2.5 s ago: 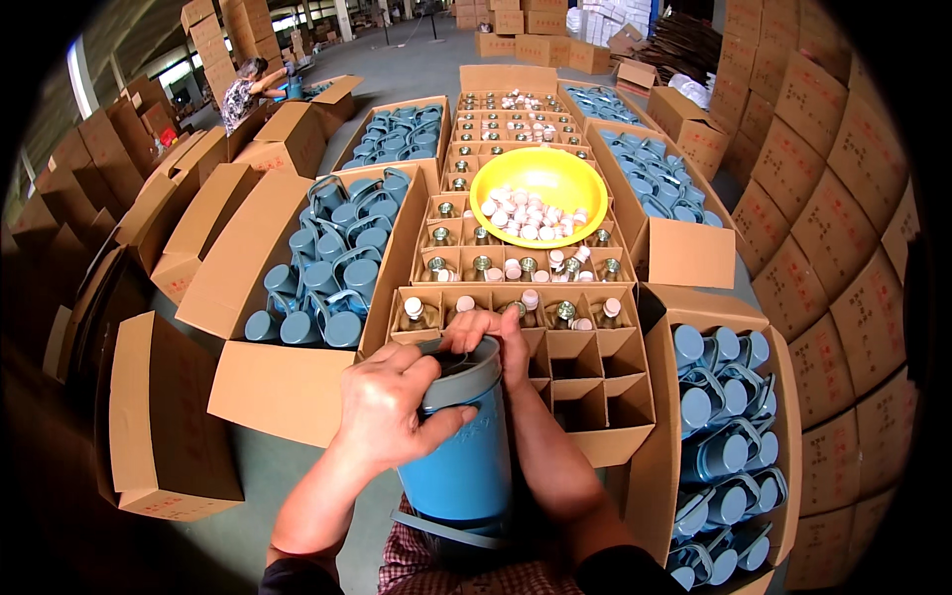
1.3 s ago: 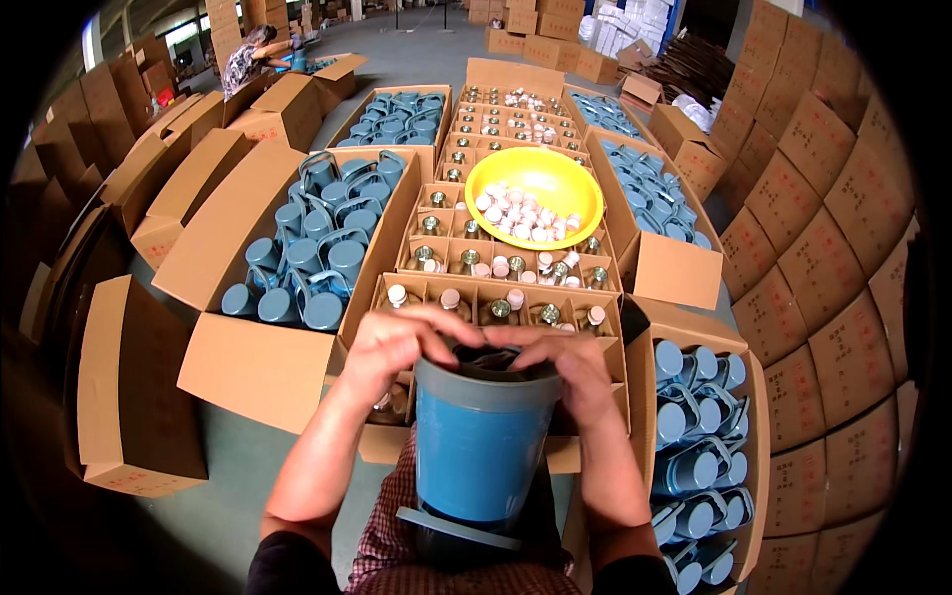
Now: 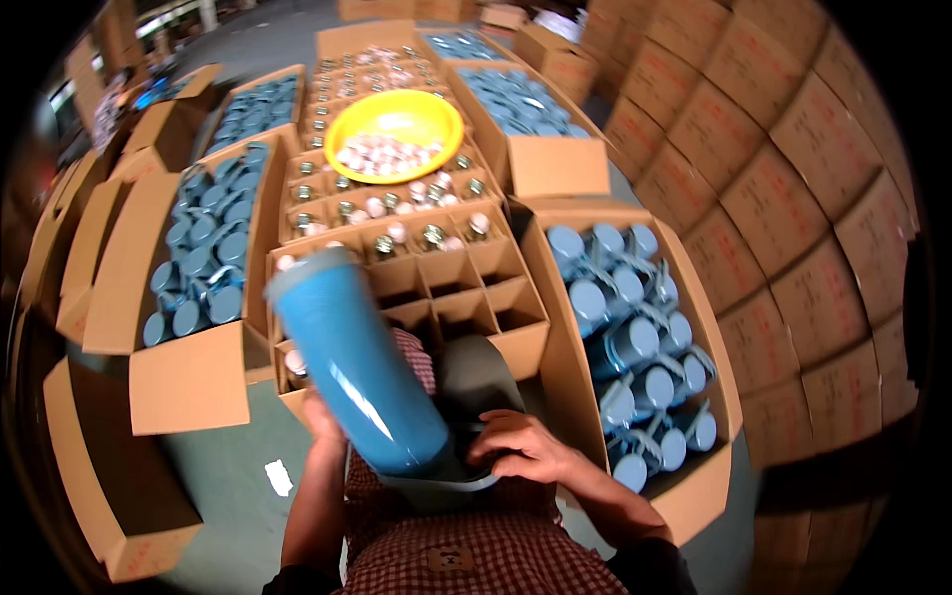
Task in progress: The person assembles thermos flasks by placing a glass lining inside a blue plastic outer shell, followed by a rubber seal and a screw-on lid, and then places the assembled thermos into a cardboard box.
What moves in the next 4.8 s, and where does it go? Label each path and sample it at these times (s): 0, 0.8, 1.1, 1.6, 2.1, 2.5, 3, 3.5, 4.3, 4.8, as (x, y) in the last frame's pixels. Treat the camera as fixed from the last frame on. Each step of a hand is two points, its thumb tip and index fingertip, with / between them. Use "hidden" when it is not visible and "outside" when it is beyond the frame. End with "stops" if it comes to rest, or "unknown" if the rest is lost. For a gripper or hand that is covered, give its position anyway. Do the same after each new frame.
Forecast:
blue plastic thermos: (361, 372) (682, 343) (661, 360) (643, 321) hidden hidden hidden hidden hidden hidden
grey screw-on lid: (309, 274) (630, 286) hidden hidden hidden hidden hidden hidden hidden hidden
blue plastic thermos: hidden hidden hidden hidden hidden (654, 328) (539, 262) (405, 363) (376, 347) (346, 317)
grey screw-on lid: hidden hidden hidden hidden hidden hidden (392, 213) (381, 257) (364, 262) (335, 206)
left hand: (323, 372)/(340, 366) (594, 342)/(596, 343) (542, 348)/(548, 348) (552, 374)/(560, 365) (548, 382)/(557, 373) (552, 387)/(560, 380) (448, 289)/(468, 283) (361, 330)/(378, 325) (349, 319)/(350, 308) (303, 188)/(325, 188)
right hand: (494, 475)/(486, 447) (770, 360)/(783, 374) (697, 335)/(721, 330) (667, 279)/(675, 270) (619, 358)/(609, 322) (681, 315)/(694, 314) (720, 339)/(710, 336) (522, 401)/(517, 403) (361, 215)/(352, 228) (439, 210)/(439, 203)

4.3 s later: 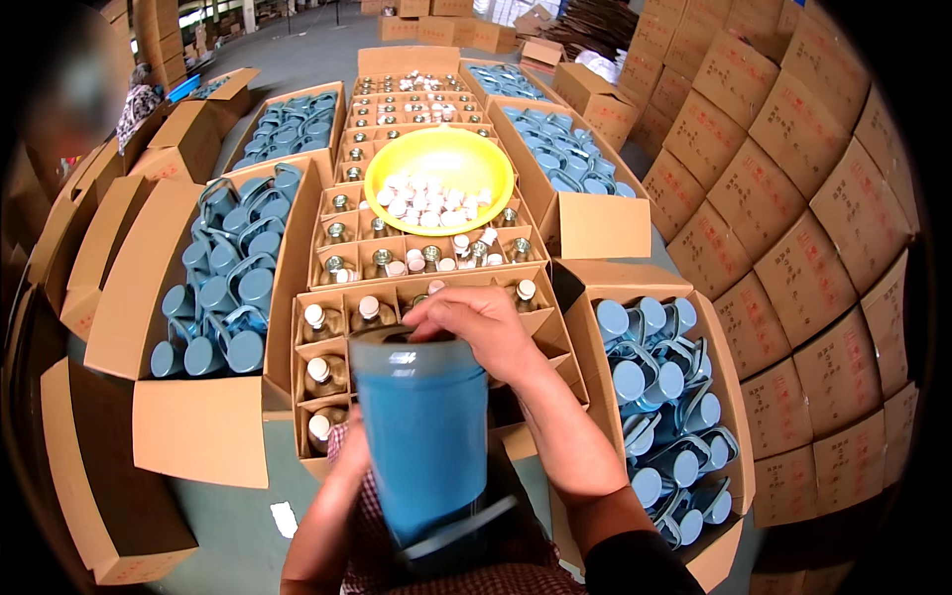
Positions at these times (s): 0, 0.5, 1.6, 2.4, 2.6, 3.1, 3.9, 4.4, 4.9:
blue plastic thermos: (425, 446) (393, 410) (393, 410) (461, 472) (455, 459) (460, 470) (456, 460) (455, 466) (445, 456)
grey screw-on lid: (416, 348) (382, 272) (303, 263) (328, 254) (352, 292) (462, 373) (475, 361) (483, 363) (445, 370)
silvered glass liner: (524, 296) (496, 271) (446, 209) (446, 382) (450, 378) hidden hidden hidden hidden
left hand: (390, 402)/(388, 382) (347, 248)/(370, 246) (363, 216)/(400, 209) (260, 263)/(279, 243) (289, 325)/(292, 274) (430, 452)/(444, 372) (474, 408)/(452, 373) (465, 395)/(451, 377) (413, 392)/(421, 372)
right hand: (427, 311)/(411, 319) (487, 273)/(487, 264) (574, 202)/(563, 121) (457, 381)/(486, 357) (470, 310)/(463, 308) (581, 366)/(522, 346) (536, 300)/(470, 294) (539, 295)/(449, 277) (504, 306)/(463, 314)

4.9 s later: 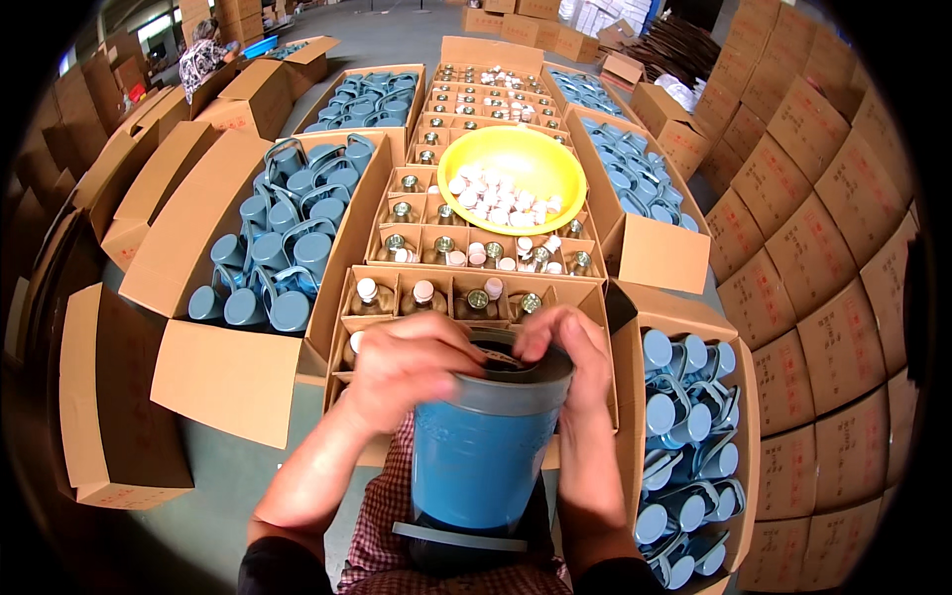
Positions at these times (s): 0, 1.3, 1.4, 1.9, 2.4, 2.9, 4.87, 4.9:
blue plastic thermos: (479, 454) (524, 517) (520, 521) (516, 502) (517, 507) (499, 486) (708, 523) (705, 524)
grey screw-on lid: (503, 369) (582, 465) (575, 470) (569, 442) (562, 457) (552, 410) (709, 468) (706, 470)
left hand: (470, 385)/(481, 367) (530, 420)/(543, 434) (539, 428)/(551, 441) (508, 427)/(521, 440) (512, 428)/(524, 439) (452, 431)/(468, 432) (553, 434)/(561, 435) (553, 435)/(560, 436)
right hand: (572, 317)/(529, 317) (589, 523)/(579, 494) (581, 547)/(557, 538) (590, 513)/(574, 492) (583, 531)/(553, 520) (570, 419)/(566, 407) (738, 582)/(727, 589) (738, 577)/(726, 585)

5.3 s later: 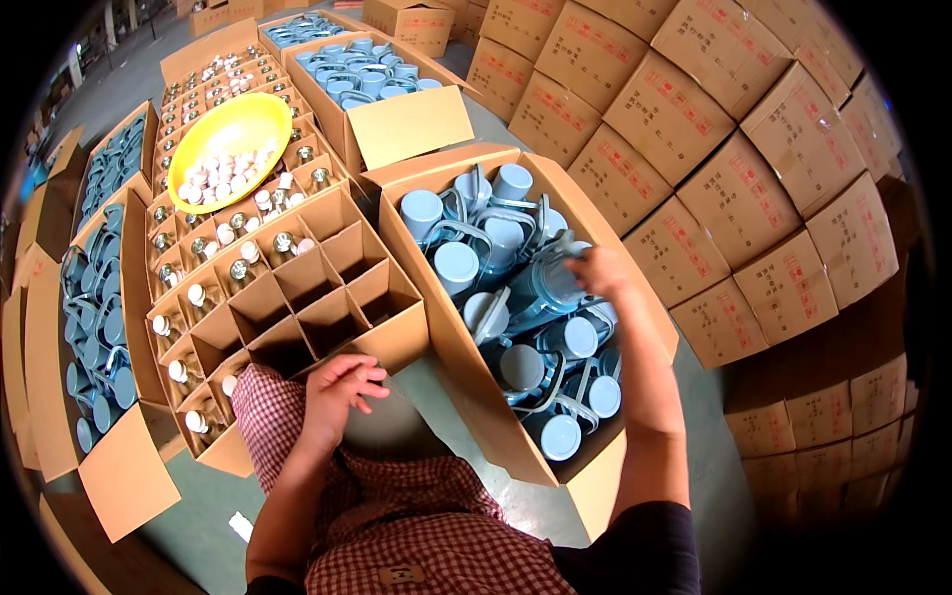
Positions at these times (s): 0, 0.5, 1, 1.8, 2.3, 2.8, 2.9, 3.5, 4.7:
blue plastic thermos: hidden hidden hidden hidden hidden (581, 265) (595, 247) (262, 352) (132, 459)
grey screw-on lid: hidden hidden hidden hidden hidden hidden hidden (190, 206) (133, 400)
left hand: (359, 367)/(371, 361) (344, 375)/(354, 367) (349, 377)/(359, 369) (345, 379)/(355, 370) (349, 376)/(357, 367) (350, 372)/(358, 366) (354, 360)/(365, 359) (262, 321)/(293, 316) (113, 460)/(103, 394)
right hand: (568, 265)/(579, 274) (553, 249)/(567, 250) (564, 293)/(563, 288) (563, 313)/(571, 311) (551, 256)/(569, 260) (599, 260)/(604, 265) (638, 227)/(641, 239) (399, 503)/(384, 483) (127, 322)/(134, 365)

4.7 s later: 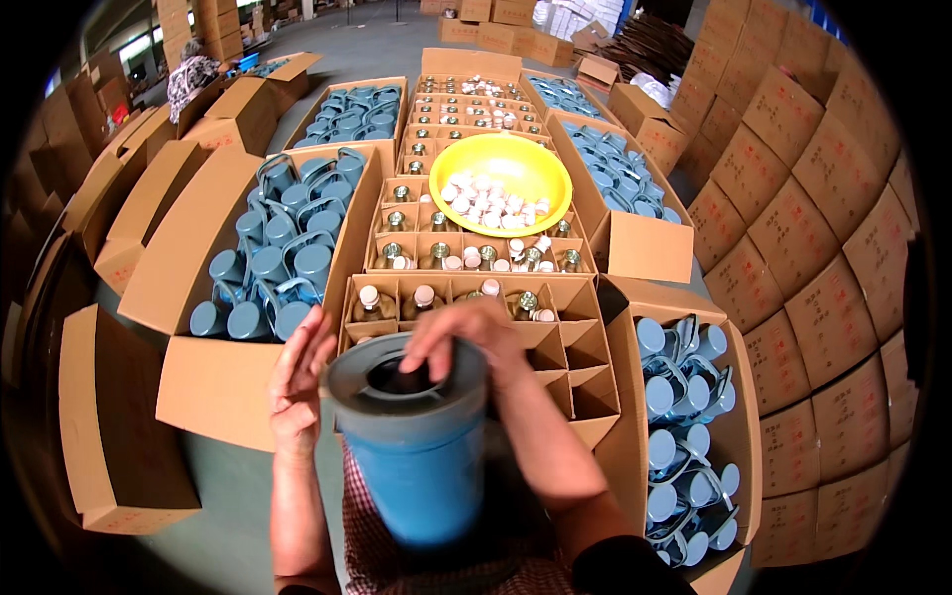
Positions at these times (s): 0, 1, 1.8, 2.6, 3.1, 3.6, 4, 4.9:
blue plastic thermos: (416, 458) (498, 438) (498, 438) (498, 438) (498, 438) (498, 438) (510, 430) (494, 446)
grey screw-on lid: (405, 384) (405, 321) (432, 315) (343, 225) (313, 313) (386, 247) (516, 344) (497, 360)
silvered glass liner: hidden (559, 318) (526, 312) (464, 191) (498, 315) (489, 367) hidden hidden
left hand: (318, 416)/(331, 339) (365, 303)/(383, 297) (398, 298)/(416, 297) (404, 225)/(440, 213) (370, 289)/(426, 293) (325, 249)/(332, 231) (486, 381)/(504, 335) (486, 414)/(479, 361)
right hand: (464, 316)/(418, 349) (539, 309)/(548, 298) (517, 321)/(525, 294) (535, 298)/(480, 245) (553, 345)/(497, 259) (503, 357)/(498, 340) (605, 308)/(557, 315) (562, 329)/(541, 355)

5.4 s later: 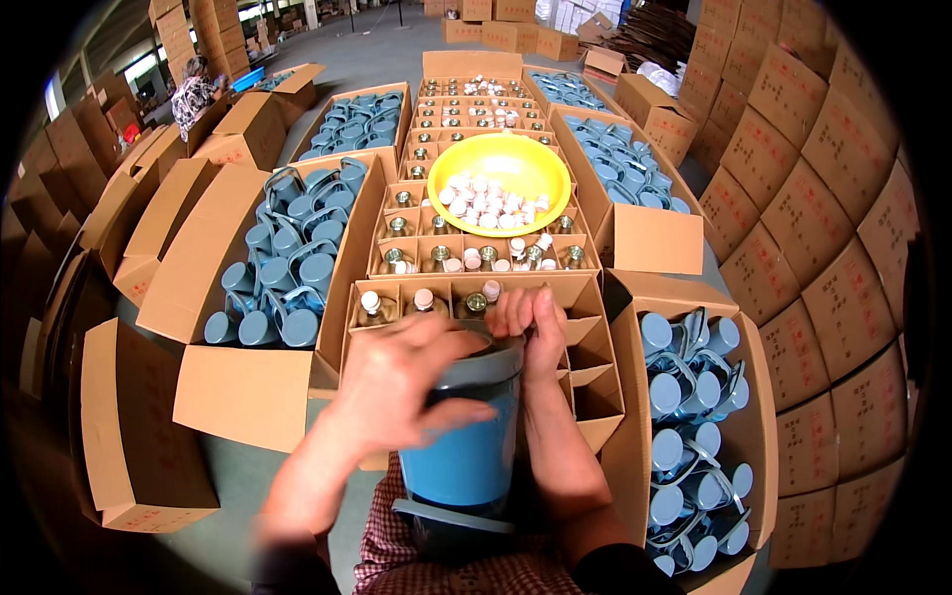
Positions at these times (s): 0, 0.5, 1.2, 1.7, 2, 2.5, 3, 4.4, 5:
blue plastic thermos: (461, 443) (463, 435) (460, 451) (479, 479) (535, 479) (525, 504) (453, 450) (749, 456) (742, 429)
grey screw-on lid: (476, 360) (468, 352) (506, 360) (501, 388) (598, 388) (584, 424) (437, 341) hidden hidden
left hand: (482, 399)/(472, 351) (440, 367)/(434, 356) (496, 383)/(495, 358) (492, 369)/(513, 381) (507, 417)/(519, 424) (495, 418)/(512, 432) (396, 432)/(416, 436) (532, 438)/(541, 441) (526, 435)/(535, 438)
right hand: (552, 286)/(528, 323) (555, 297)/(506, 295) (527, 299)/(497, 315) (527, 428)/(491, 405) (588, 387)/(602, 370) (582, 458)/(587, 432) (554, 518)/(541, 468) (775, 466)/(781, 469) (704, 421)/(709, 408)

